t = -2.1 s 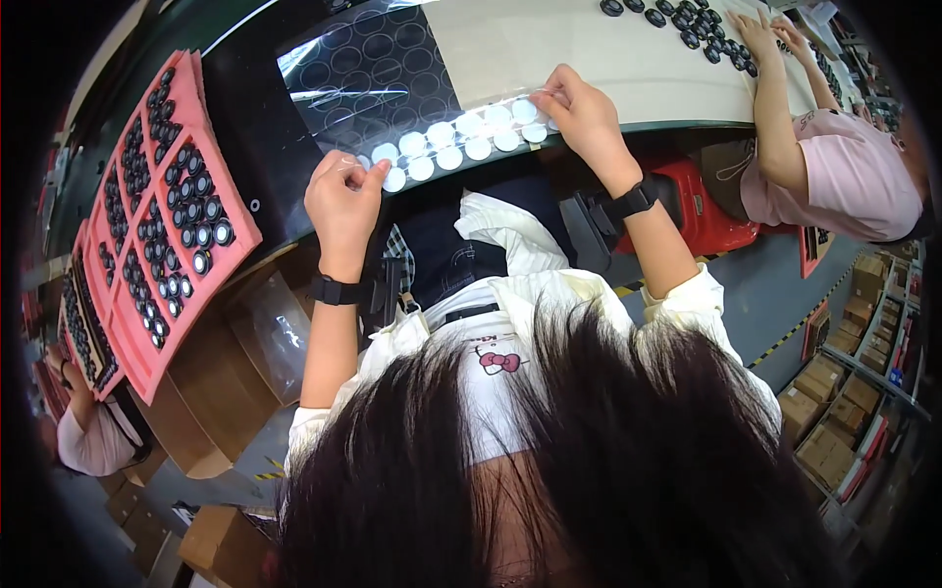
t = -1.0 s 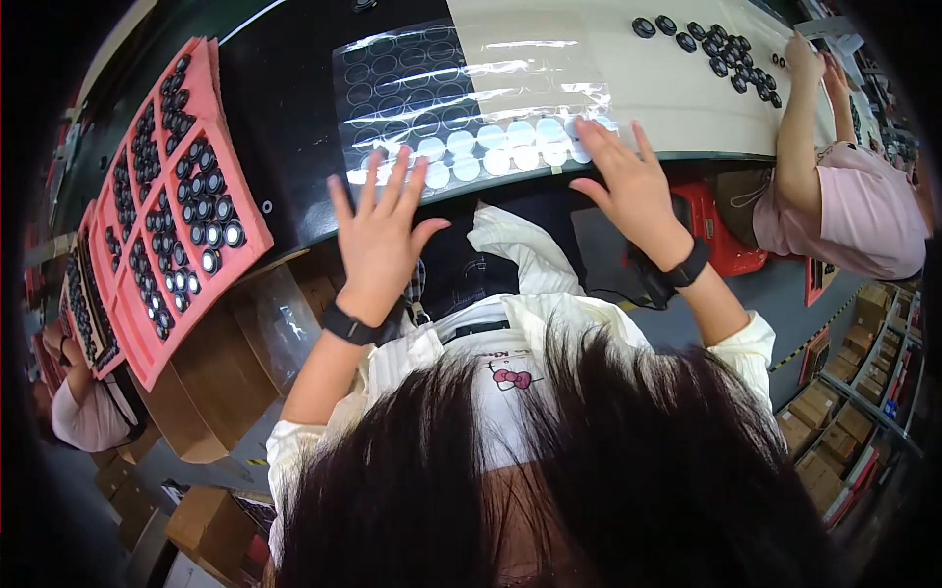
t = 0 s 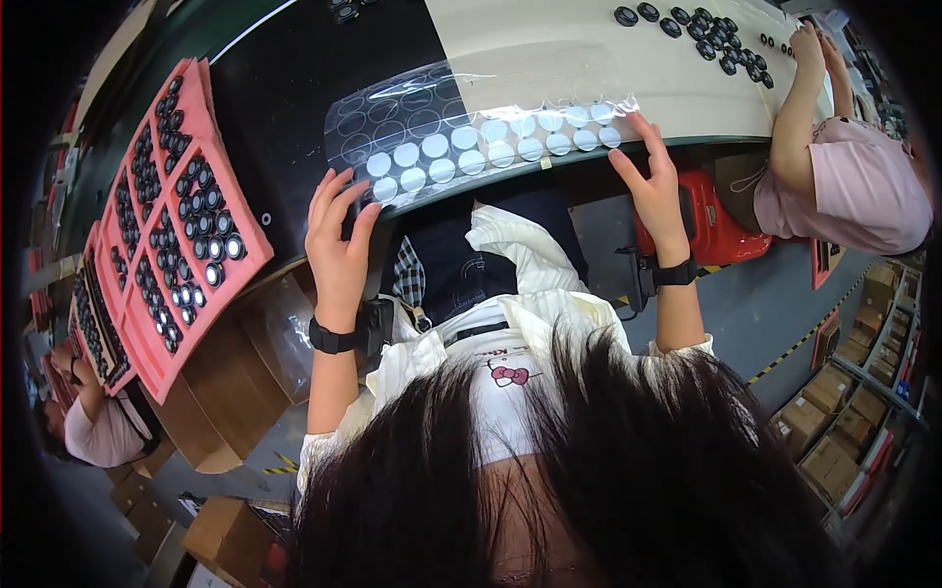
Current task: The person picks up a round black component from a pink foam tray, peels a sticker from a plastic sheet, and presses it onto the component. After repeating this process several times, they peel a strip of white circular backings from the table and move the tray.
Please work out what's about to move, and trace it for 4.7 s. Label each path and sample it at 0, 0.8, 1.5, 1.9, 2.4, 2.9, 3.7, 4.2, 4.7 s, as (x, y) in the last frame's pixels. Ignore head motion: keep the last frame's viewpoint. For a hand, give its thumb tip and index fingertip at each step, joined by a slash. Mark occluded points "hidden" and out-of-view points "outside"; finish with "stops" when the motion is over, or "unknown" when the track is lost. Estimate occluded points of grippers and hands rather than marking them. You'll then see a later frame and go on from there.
clear plastic sticker sheet: (478, 129) (440, 100) (357, 121) stops
pink foam tray: (174, 220) (174, 220) (178, 243) (180, 234) (179, 275) (179, 294) (191, 278) (179, 312) (191, 302)
left hand: (367, 207)/(363, 183) (320, 165)/(312, 154) (153, 373)/(158, 378) (139, 367)/(149, 376) (165, 442)/(180, 444) (226, 472)/(240, 471) (286, 418)/(290, 407) (297, 380)/(278, 348) (179, 407)/(184, 376)
right hand: (615, 152)/(631, 112) (570, 85)/(576, 83) (236, 166)/(246, 161) (228, 170)/(238, 167) (223, 140)/(228, 143) (198, 149)/(203, 149) (163, 144)/(170, 136) (249, 312)/(257, 313) (302, 250)/(293, 230)

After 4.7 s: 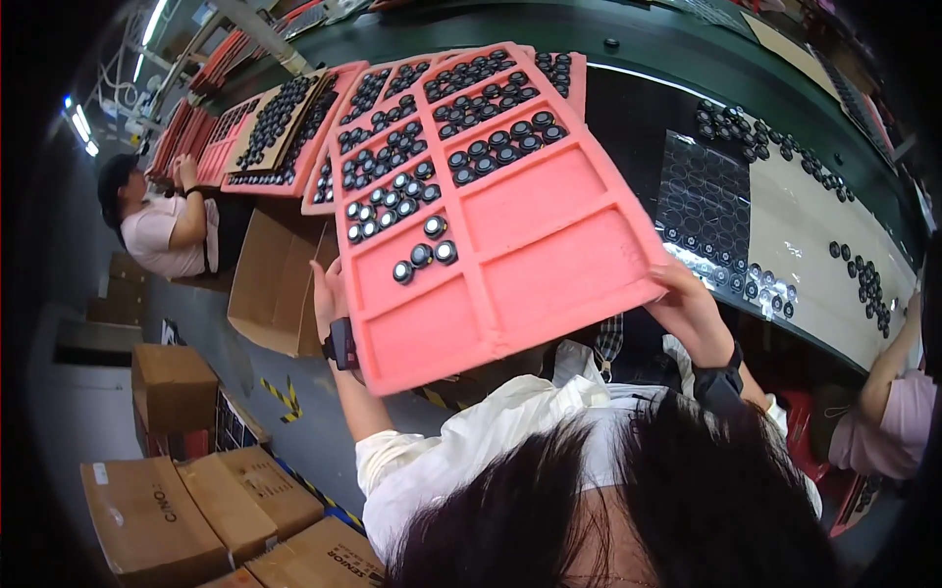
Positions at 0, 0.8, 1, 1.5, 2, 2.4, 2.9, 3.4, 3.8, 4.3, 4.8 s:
pink foam tray: (464, 206) (482, 163) (452, 142) (453, 142) (477, 136) (498, 117) stops
round black component: hidden hidden hidden hidden hidden hidden hidden hidden hidden (748, 162) (779, 199)
round black logo sticker: (728, 269) (728, 269) (728, 269) (728, 269) (728, 269) (728, 269) (745, 263) (761, 258) (773, 253) (799, 216) (790, 203)
round black logo sticker: (713, 260) (713, 260) (713, 260) (713, 260) (713, 260) (713, 260) (710, 273) (735, 208) (831, 201) hidden hidden
left hand: (324, 260)/(354, 246) (408, 241)/(380, 218) (415, 217)/(371, 202) (430, 204)/(395, 195) (416, 229)/(422, 237) (418, 228)/(405, 220) (693, 222)/(693, 198) (685, 234)/(685, 203) (711, 180)/(704, 155) (753, 173)/(751, 159) (775, 213)/(780, 176)
right hand: (647, 268)/(625, 248) (640, 128)/(634, 100) (605, 82)/(589, 69) (561, 73)/(561, 71) (693, 123)/(690, 108) (723, 257)/(724, 252) (704, 272)/(705, 262) (716, 277)/(725, 229) (776, 263)/(814, 215) (802, 211)/(840, 177) (801, 213)/(833, 171)

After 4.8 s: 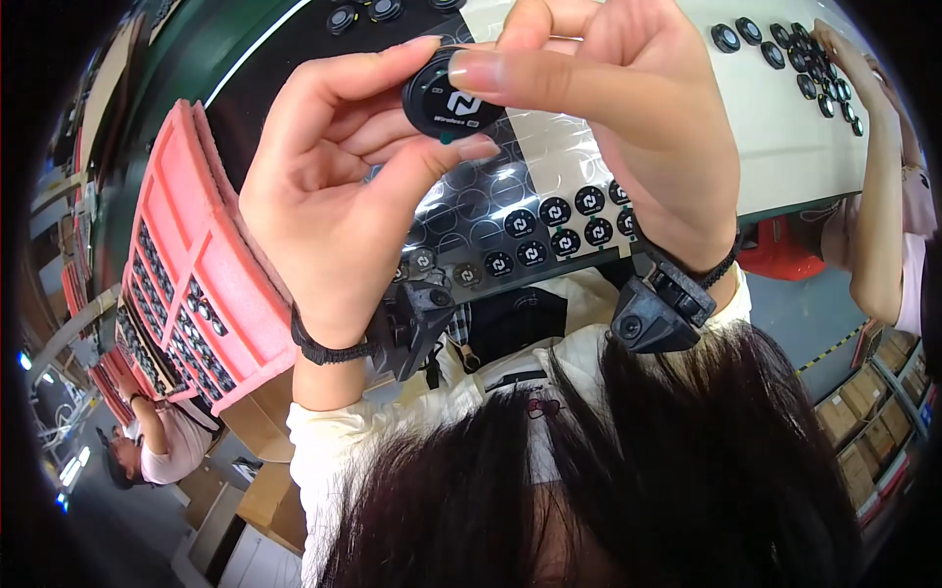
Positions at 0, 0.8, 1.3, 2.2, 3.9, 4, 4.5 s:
round black component: (443, 94) (496, 132) (282, 113) (290, 161) (342, 215) (344, 216) hidden
round black component: hidden hidden hidden (367, 71) (389, 95) (392, 93) (342, 176)
round black logo sticker: (458, 100) (472, 132) hidden hidden hidden hidden hidden
round black logo sticker: hidden hidden (548, 54) (394, 76) (394, 116) (397, 116) hidden
left hand: (455, 135)/(404, 41) (426, 173)/(404, 85) (317, 49)/(319, 63) (367, 109)/(314, 47) (439, 131)/(305, 92) (441, 132)/(311, 90) (315, 194)/(281, 153)
right hand: (495, 118)/outside (492, 74)/outside (548, 84)/(567, 50) (451, 21)/(448, 21) (459, 116)/(470, 26) (450, 117)/(467, 24) (419, 178)/outside

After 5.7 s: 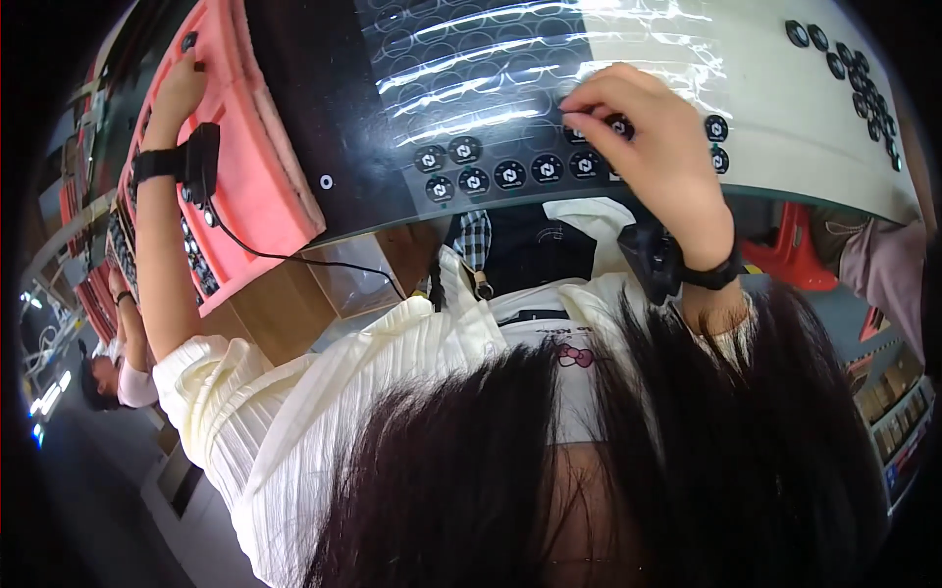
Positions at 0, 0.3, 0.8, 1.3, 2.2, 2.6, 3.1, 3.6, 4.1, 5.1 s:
round black component: (218, 57) (197, 65) stops
round black logo sticker: (430, 157) (430, 157) (430, 157) (490, 111) (684, 14) outside outside outside hidden hidden
round black logo sticker: (464, 148) (471, 153) (361, 83) (283, 99) hidden hidden hidden hidden hidden outside
left hand: (203, 61)/(209, 42) (409, 59)/(393, 17) (416, 70)/(388, 32) (419, 78)/(397, 36) outside (560, 15)/outside (546, 7)/outside (567, 3)/outside unknown
right hand: (582, 122)/(582, 105) (473, 136)/(485, 124) (437, 141)/(402, 104) (430, 193)/(342, 110) unknown

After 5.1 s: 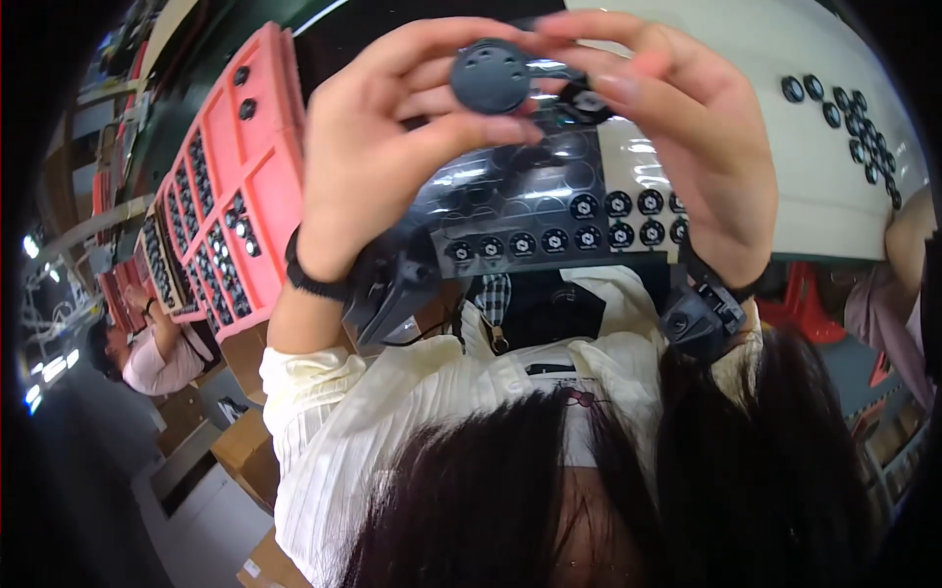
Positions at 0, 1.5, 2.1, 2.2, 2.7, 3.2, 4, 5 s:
round black component: hidden hidden hidden hidden (252, 67) (255, 86) stops
round black component: (490, 76) (511, 180) (247, 128) stops
round black logo sticker: (618, 204) (618, 204) (618, 204) (618, 204) (620, 203) (621, 204) (623, 94) (626, 158)
left hand: (516, 120)/(510, 46) (442, 175)/(502, 108) (240, 104)/(240, 81) (227, 87)/(233, 66) (246, 72)/(258, 50) (541, 141)/(596, 100) (543, 152)/(596, 117) (537, 154)/(589, 112)
right hand: (615, 81)/(619, 84) (501, 142)/outside (664, 167)/(675, 127) (662, 175)/(672, 131) (615, 187)/(624, 183) (621, 184)/(631, 177) (648, 196)/(629, 116) (662, 224)/(638, 150)

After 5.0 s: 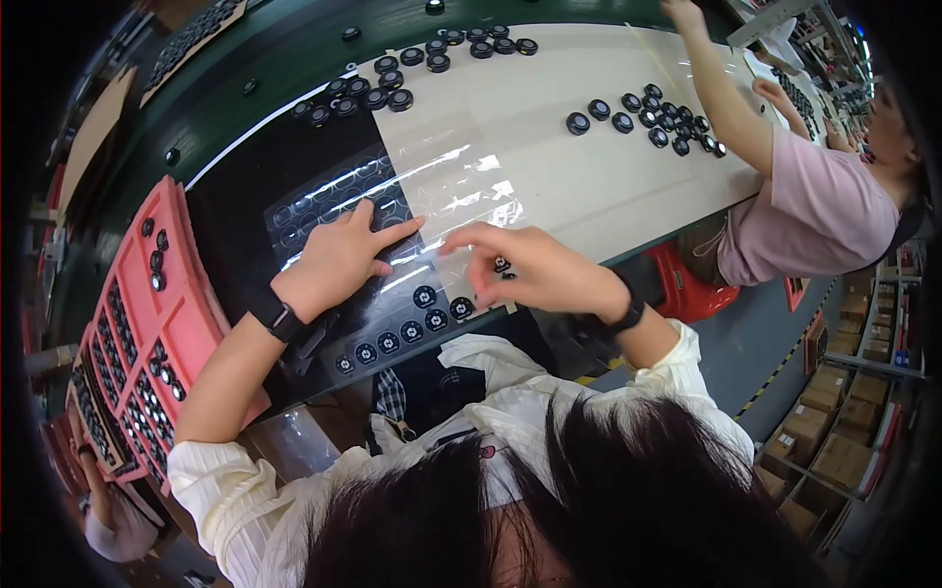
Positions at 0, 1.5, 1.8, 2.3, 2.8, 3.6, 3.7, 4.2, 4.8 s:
round black component: hidden (422, 164) (421, 168) (408, 160) (355, 141) (287, 176) (279, 181) (292, 241) (279, 243)
round black component: hidden hidden hidden hidden hidden (300, 109) (306, 116) (347, 193) (331, 191)
round black logo sticker: (431, 251) hidden hidden hidden (438, 90) (473, 145) (463, 143) (364, 192) (334, 194)
round black logo sticker: hidden (427, 168) (421, 173) (402, 166) hidden hidden hidden hidden hidden
left hand: (384, 270)/(416, 223) (427, 190)/(409, 124) (421, 191)/(407, 128) (412, 189)/(393, 128) (363, 169)/(363, 131) (306, 112)/(300, 110) (316, 124)/(317, 112) (359, 218)/(319, 160) (341, 215)/(294, 164)
right hand: (490, 290)/(449, 241) (441, 144)/(457, 44) (414, 136)/(445, 53) (424, 131)/(440, 57) (471, 150)/(481, 93) (486, 164)/(500, 148) (477, 161)/(483, 129) (364, 172)/(361, 185) (332, 179)/(338, 190)

